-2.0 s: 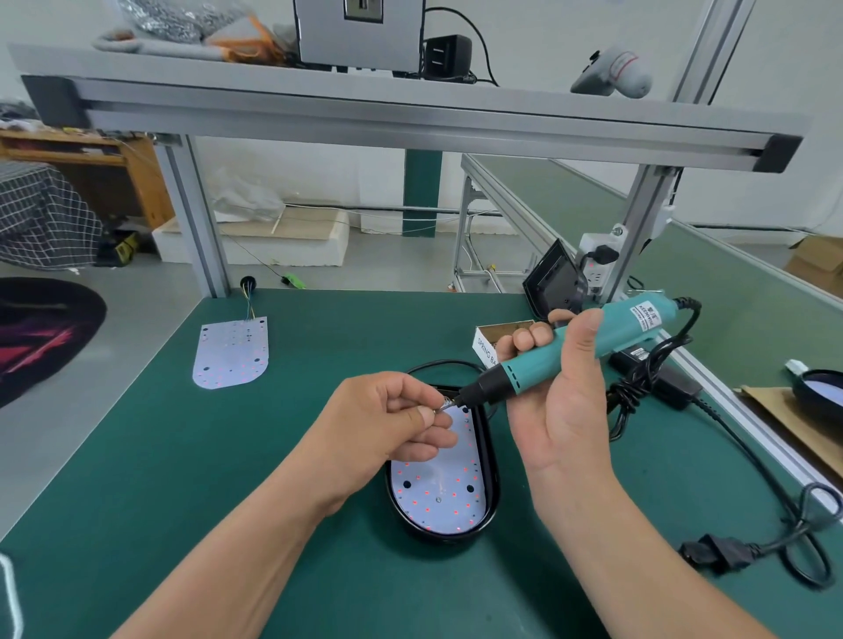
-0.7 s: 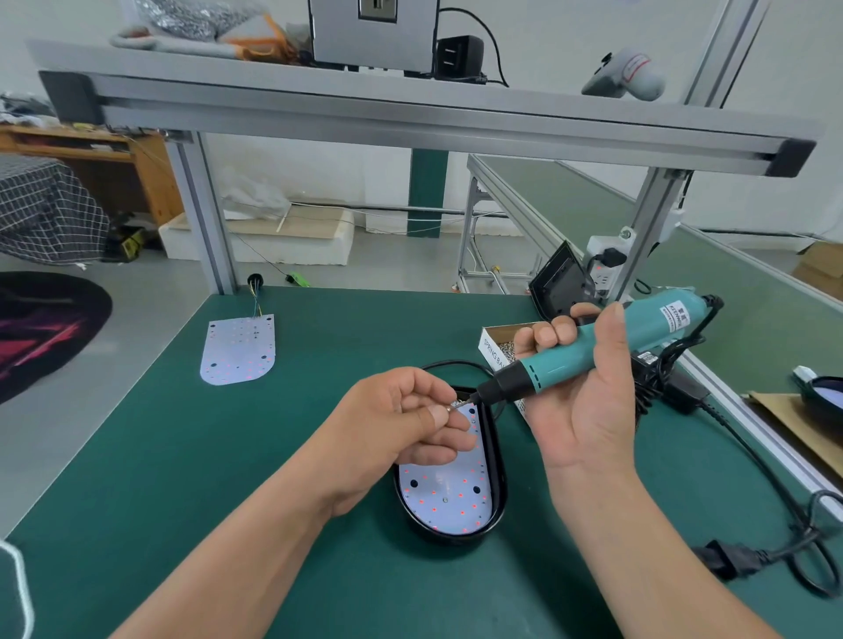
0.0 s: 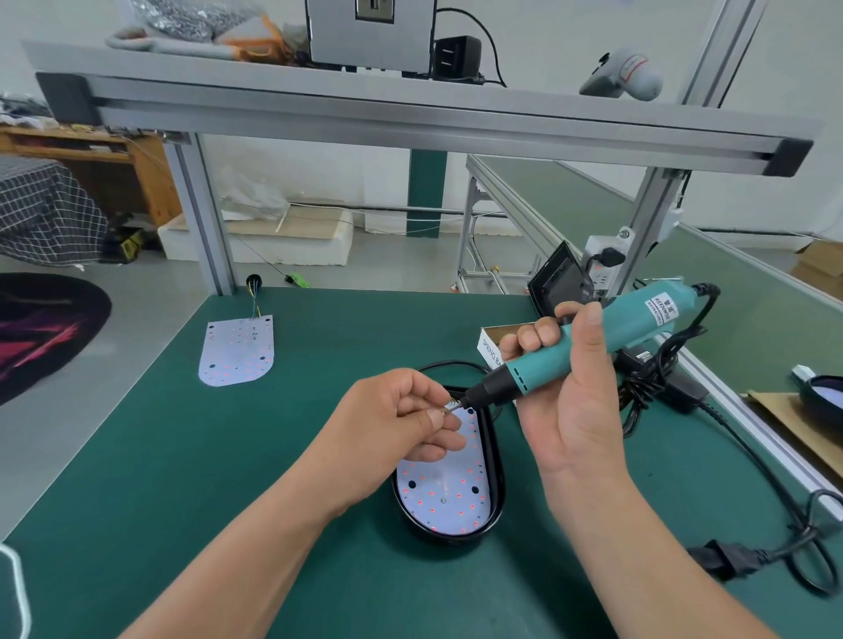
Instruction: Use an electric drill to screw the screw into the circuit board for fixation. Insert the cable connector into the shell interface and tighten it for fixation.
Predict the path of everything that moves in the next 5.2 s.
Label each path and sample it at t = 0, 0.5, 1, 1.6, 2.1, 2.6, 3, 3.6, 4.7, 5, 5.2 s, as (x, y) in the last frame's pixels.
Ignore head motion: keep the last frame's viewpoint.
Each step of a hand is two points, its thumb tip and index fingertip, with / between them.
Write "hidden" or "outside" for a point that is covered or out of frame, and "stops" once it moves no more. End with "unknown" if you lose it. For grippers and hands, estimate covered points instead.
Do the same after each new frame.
teal electric screwdriver: (586, 341) (584, 349) (554, 345) (514, 339) (492, 321) (481, 325) (534, 311) (660, 409) (665, 424) stops
small metal screw: (447, 410) (452, 408) (435, 410) (412, 412) (407, 410) (400, 416) hidden hidden hidden hidden hidden
left hand: (431, 415)/(440, 407) (421, 397)/(439, 393) (413, 429)/(406, 403) (415, 440)/(407, 404) (415, 437)/(411, 404) (410, 441)/(407, 416) (408, 435)/(411, 410) (410, 420)/(405, 420) (404, 380)/(412, 385) (428, 399)/(441, 373) (428, 397)/(438, 357)
right hand: (585, 305)/(556, 313) (599, 308)/(565, 319) (563, 306)/(539, 318) (508, 303)/(501, 321) (464, 310)/(460, 309) (455, 320)/(445, 313) (528, 282)/(503, 291) (626, 391)/(635, 392) (583, 373)/(569, 357) (457, 403)/(445, 388) (438, 410)/(428, 395)

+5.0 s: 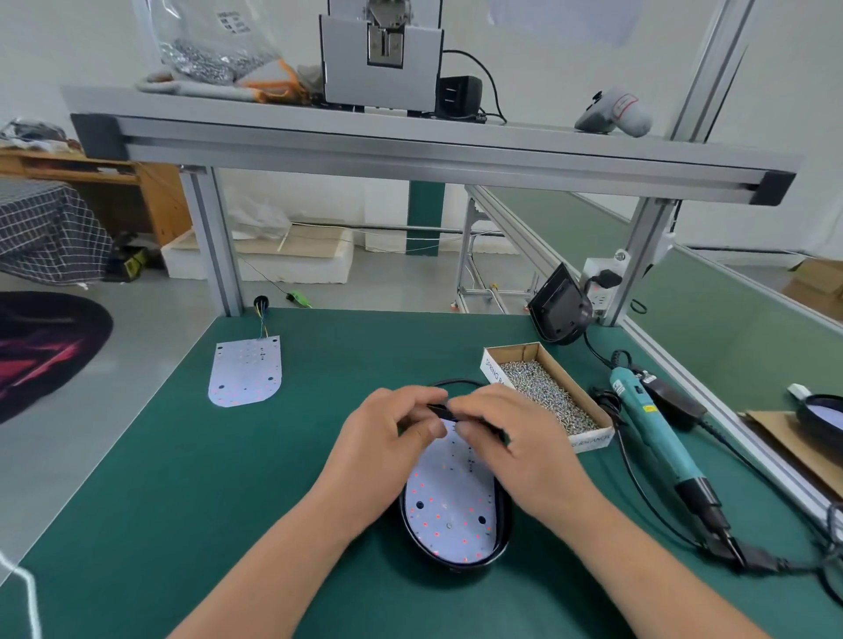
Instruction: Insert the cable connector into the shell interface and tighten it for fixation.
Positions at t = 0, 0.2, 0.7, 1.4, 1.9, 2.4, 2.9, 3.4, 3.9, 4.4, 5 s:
black shell with fitted circuit board: (454, 486) (456, 487) (454, 488) (412, 469) (394, 477) (454, 490) (416, 503) (447, 523) (443, 543) (452, 531) (450, 525)
left hand: (435, 420)/(448, 394) (435, 418)/(445, 379) (436, 418)/(436, 377) (399, 431)/(413, 417) (357, 369)/(395, 410) (406, 406)/(411, 403) (392, 393)/(385, 399) (417, 387)/(441, 407) (430, 414)/(423, 426) (433, 430)/(426, 434) (429, 437)/(413, 438)
right hand: (464, 424)/(452, 408) (445, 430)/(435, 415) (472, 411)/(476, 419) (449, 438)/(423, 394) (440, 413)/(436, 407) (458, 386)/(454, 355) (449, 423)/(441, 413) (453, 404)/(452, 413) (447, 410)/(448, 415) (459, 398)/(463, 406) (465, 397)/(472, 401)

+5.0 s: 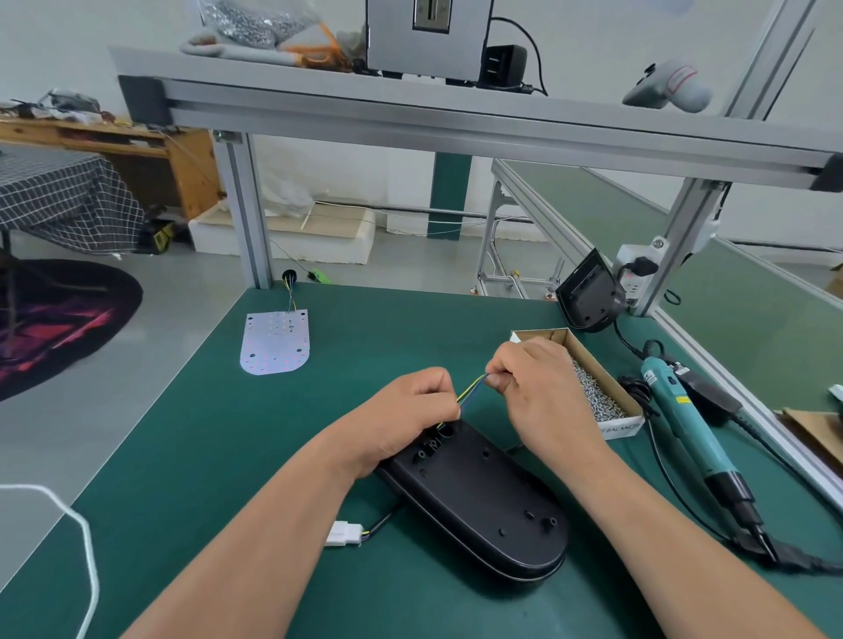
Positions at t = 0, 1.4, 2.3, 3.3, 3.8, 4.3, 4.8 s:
black shell with fitted circuit board: (474, 501) (467, 450) (453, 439) (456, 440) (462, 421) (478, 423) (480, 419)
left hand: (458, 413)/(440, 414) (441, 380)/(445, 360) (429, 352)/(455, 355) (431, 352)/(456, 361) (430, 347)/(452, 365) (444, 359)/(457, 365) (448, 359)/(461, 361)
right hand: (493, 377)/(501, 382) (480, 395)/(469, 368) (475, 380)/(470, 355) (473, 376)/(470, 373) (490, 366)/(471, 370) (475, 425)/(458, 354) (480, 414)/(454, 352)

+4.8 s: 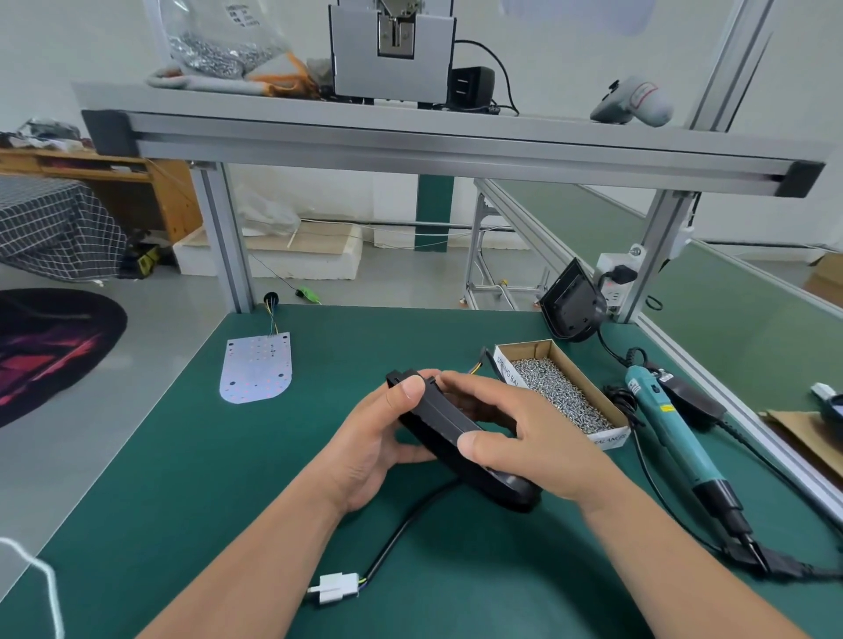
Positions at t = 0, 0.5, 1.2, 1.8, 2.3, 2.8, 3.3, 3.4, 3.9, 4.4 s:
black shell with fitted circuit board: (462, 441) (465, 442) (445, 408) (427, 416) (470, 458) (492, 456) (631, 374) (705, 354) outside outside
left hand: (427, 382)/(443, 381) (425, 380)/(444, 387) (390, 353)/(418, 375) (356, 342)/(407, 365) (452, 395)/(449, 395) (423, 389)/(432, 375) (405, 377)/(426, 382) (407, 380)/(428, 385) (409, 384)/(430, 388) (405, 377)/(420, 384)
right hand: (462, 436)/(433, 374) (463, 439)/(433, 378) (444, 496)/(457, 503) (476, 411)/(477, 410) (459, 414)/(435, 386) (498, 428)/(482, 422) (660, 348)/(626, 335) (730, 334)/(725, 339) outside outside

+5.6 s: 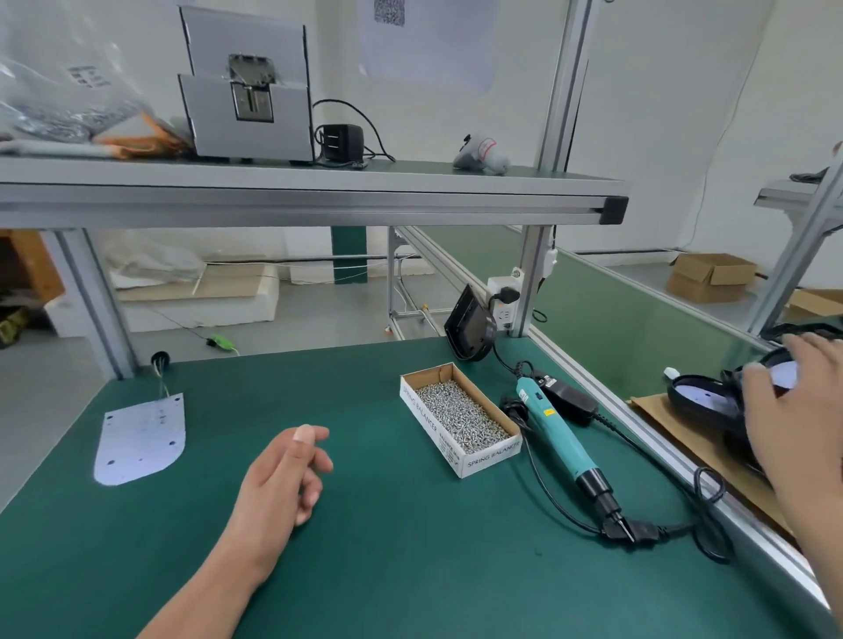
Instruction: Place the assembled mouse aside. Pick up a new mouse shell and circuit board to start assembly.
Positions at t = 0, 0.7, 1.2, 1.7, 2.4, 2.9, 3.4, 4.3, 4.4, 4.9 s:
empty black plastic shell: (469, 324) (469, 324) (446, 324) (447, 333) (343, 345) (307, 428) (349, 453) (360, 453) stops
white circuit board with cable: (140, 439) (140, 439) (140, 439) (140, 439) (140, 439) (140, 437) (211, 460) (243, 480) (243, 478) (286, 496)
left hand: (301, 428)/(328, 433) (293, 445)/(308, 456) (299, 441)/(308, 454) (300, 439)/(307, 454) (298, 437)/(306, 452) (168, 448)/(158, 432) (205, 462)/(211, 494) (245, 472)/(190, 436) (248, 461)/(168, 428) (278, 463)/(292, 434)
right hand: (764, 365)/(787, 343) (376, 406)/(373, 402) (465, 332)/(465, 321) (479, 342)/(485, 352) (374, 361)/(386, 363) (350, 460)/(370, 463) (386, 475)/(396, 471) (259, 431)/(251, 412) (263, 425)/(253, 405) (351, 381)/(348, 347)

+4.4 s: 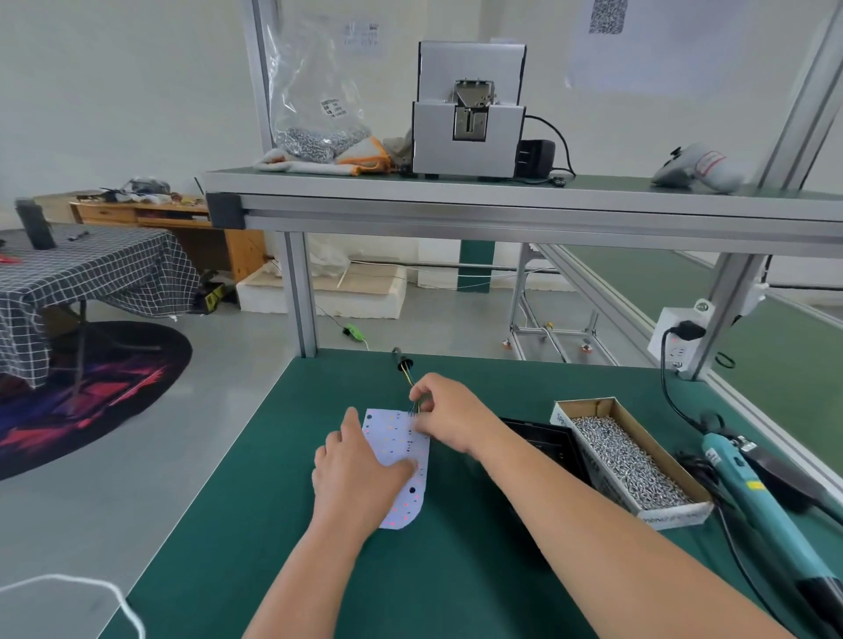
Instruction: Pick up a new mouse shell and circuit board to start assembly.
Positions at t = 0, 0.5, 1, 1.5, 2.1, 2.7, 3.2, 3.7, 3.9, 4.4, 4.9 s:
empty black plastic shell: (543, 461) (543, 461) (543, 461) (543, 461) (543, 461) (543, 461) (543, 461) (543, 461) (543, 461) (598, 501) (552, 522)
white circuit board with cable: (395, 466) (447, 499) (428, 448) (386, 419) (369, 420) (439, 453) (481, 467) (505, 486) (509, 491) (515, 495) (480, 472)
left hand: (410, 455)/(346, 408) (451, 467)/(459, 440) (421, 419)/(436, 411) (367, 404)/(390, 398) (367, 416)/(371, 418) (418, 428)/(444, 429) (461, 434)/(487, 437) (485, 443)/(508, 446) (496, 446)/(513, 448) (501, 449)/(516, 444) (473, 430)/(502, 442)
right hand: (422, 423)/(414, 401) (513, 398)/(510, 362) (467, 417)/(458, 427) (431, 452)/(449, 444) (581, 383)/(574, 382) (577, 378)/(560, 387) (559, 419)/(551, 421) (540, 419)/(532, 421) (547, 408)/(541, 413) (545, 402)/(540, 407) (506, 439)/(527, 439)

